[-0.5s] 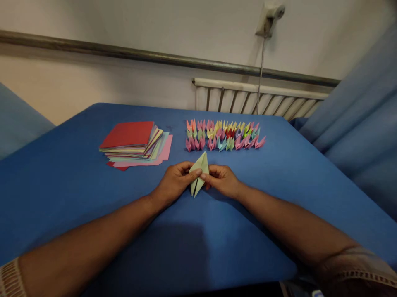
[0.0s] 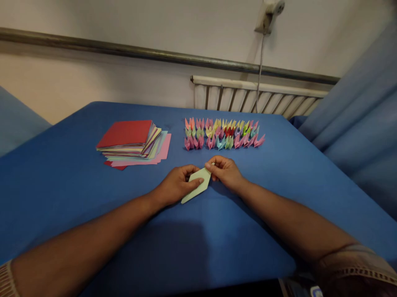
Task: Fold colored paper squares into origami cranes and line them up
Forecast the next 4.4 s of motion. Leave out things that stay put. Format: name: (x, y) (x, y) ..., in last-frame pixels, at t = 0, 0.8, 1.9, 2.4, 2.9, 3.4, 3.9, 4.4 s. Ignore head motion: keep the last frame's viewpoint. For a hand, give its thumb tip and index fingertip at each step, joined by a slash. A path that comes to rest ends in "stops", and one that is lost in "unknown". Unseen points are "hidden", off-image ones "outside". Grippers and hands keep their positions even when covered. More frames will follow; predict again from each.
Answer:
pale green folded origami paper: (200, 181) (201, 171) stops
left hand: (205, 181)/(202, 179) (194, 174)/(203, 171) (199, 170)/(196, 172) (199, 169)/(196, 172) (201, 170)/(203, 168) (201, 170)/(199, 172) stops
right hand: (204, 164)/(208, 168) (212, 168)/(213, 165) (219, 179)/(206, 173) (218, 179)/(210, 170) (218, 180)/(209, 172) (217, 183)/(207, 170) (219, 180)/(212, 171) (209, 185)/(212, 169)

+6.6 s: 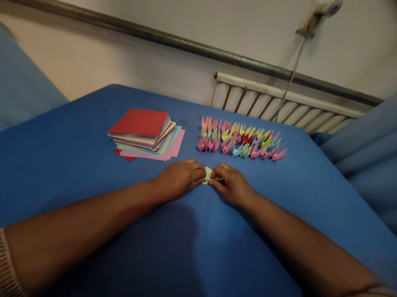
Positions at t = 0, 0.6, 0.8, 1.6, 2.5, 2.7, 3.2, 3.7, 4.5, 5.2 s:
left hand: (205, 181)/(207, 181) (200, 176)/(199, 177) (197, 176)/(201, 176) (204, 172)/(208, 165) (205, 177)/(209, 175) (204, 180)/(208, 179) (202, 180)/(205, 180) (205, 173)/(204, 175) (202, 170)/(200, 171) (203, 173)/(203, 169)
right hand: (211, 182)/(212, 180) (214, 181)/(209, 180) (212, 188)/(205, 182) (213, 188)/(208, 186) (211, 187)/(207, 186) (211, 184)/(207, 183) (211, 179)/(208, 180) (214, 174)/(212, 175) (213, 172)/(216, 169) (211, 175)/(213, 170)

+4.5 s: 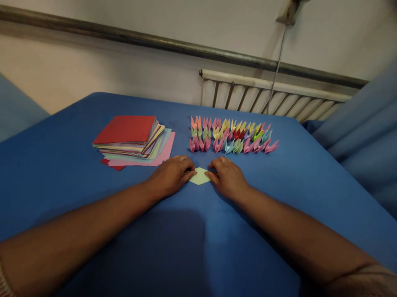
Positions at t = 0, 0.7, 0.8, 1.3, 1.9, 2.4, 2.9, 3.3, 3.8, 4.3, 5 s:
pale green folded origami paper: (200, 176) (200, 176) (200, 176) (201, 176) (200, 177) (201, 176) (205, 167) stops
left hand: (195, 172)/(193, 173) (197, 175)/(196, 171) (196, 174)/(196, 171) (197, 175)/(201, 166) (197, 175)/(197, 171) (201, 174)/(203, 167) (197, 173)/(202, 172) (200, 174)/(200, 173) (199, 170)/(198, 171) (200, 168)/(197, 170) (198, 171)/(205, 172)
right hand: (206, 173)/(209, 170) (205, 176)/(206, 170) (205, 177)/(207, 171) (210, 172)/(209, 169) (207, 173)/(206, 169) (206, 171)/(206, 173) (210, 172)/(208, 172) (207, 174)/(206, 173) (212, 171)/(209, 171) (213, 179)/(206, 176) (216, 173)/(209, 170)

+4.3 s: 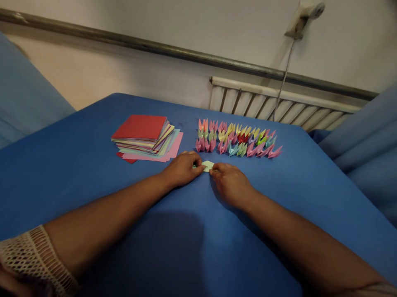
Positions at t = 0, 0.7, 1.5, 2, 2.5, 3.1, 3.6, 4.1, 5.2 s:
right hand: (215, 177)/(209, 175) (218, 172)/(211, 169) (212, 180)/(205, 172) (212, 179)/(205, 172) (212, 170)/(209, 171) (213, 167)/(211, 169) (213, 169)/(210, 167) stops

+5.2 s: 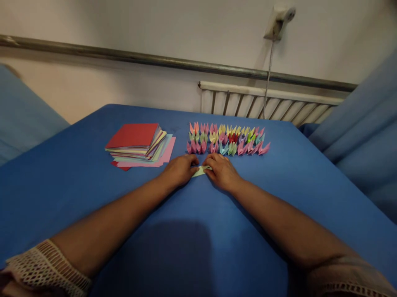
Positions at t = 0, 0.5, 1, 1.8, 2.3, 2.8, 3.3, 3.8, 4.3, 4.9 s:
pale green folded origami paper: (201, 171) (204, 169) (205, 162) (210, 170) (211, 171) (218, 163) (215, 165) (208, 176) (207, 179) (211, 170)
left hand: (197, 169)/(198, 166) (198, 172)/(197, 172) (206, 163)/(199, 164) (211, 167)/(206, 169) (213, 173)/(206, 167) (218, 186)/(213, 179) (219, 186)/(215, 179) (208, 160)/(204, 161) (206, 157)/(203, 161) (210, 166)/(205, 164)
right hand: (205, 170)/(203, 168) (206, 170)/(208, 161) (204, 163)/(208, 168) (212, 164)/(214, 170) (208, 166)/(215, 172) (217, 159)/(219, 166) (214, 163)/(217, 169) (203, 175)/(210, 178) (203, 177)/(210, 179) (211, 165)/(214, 167)

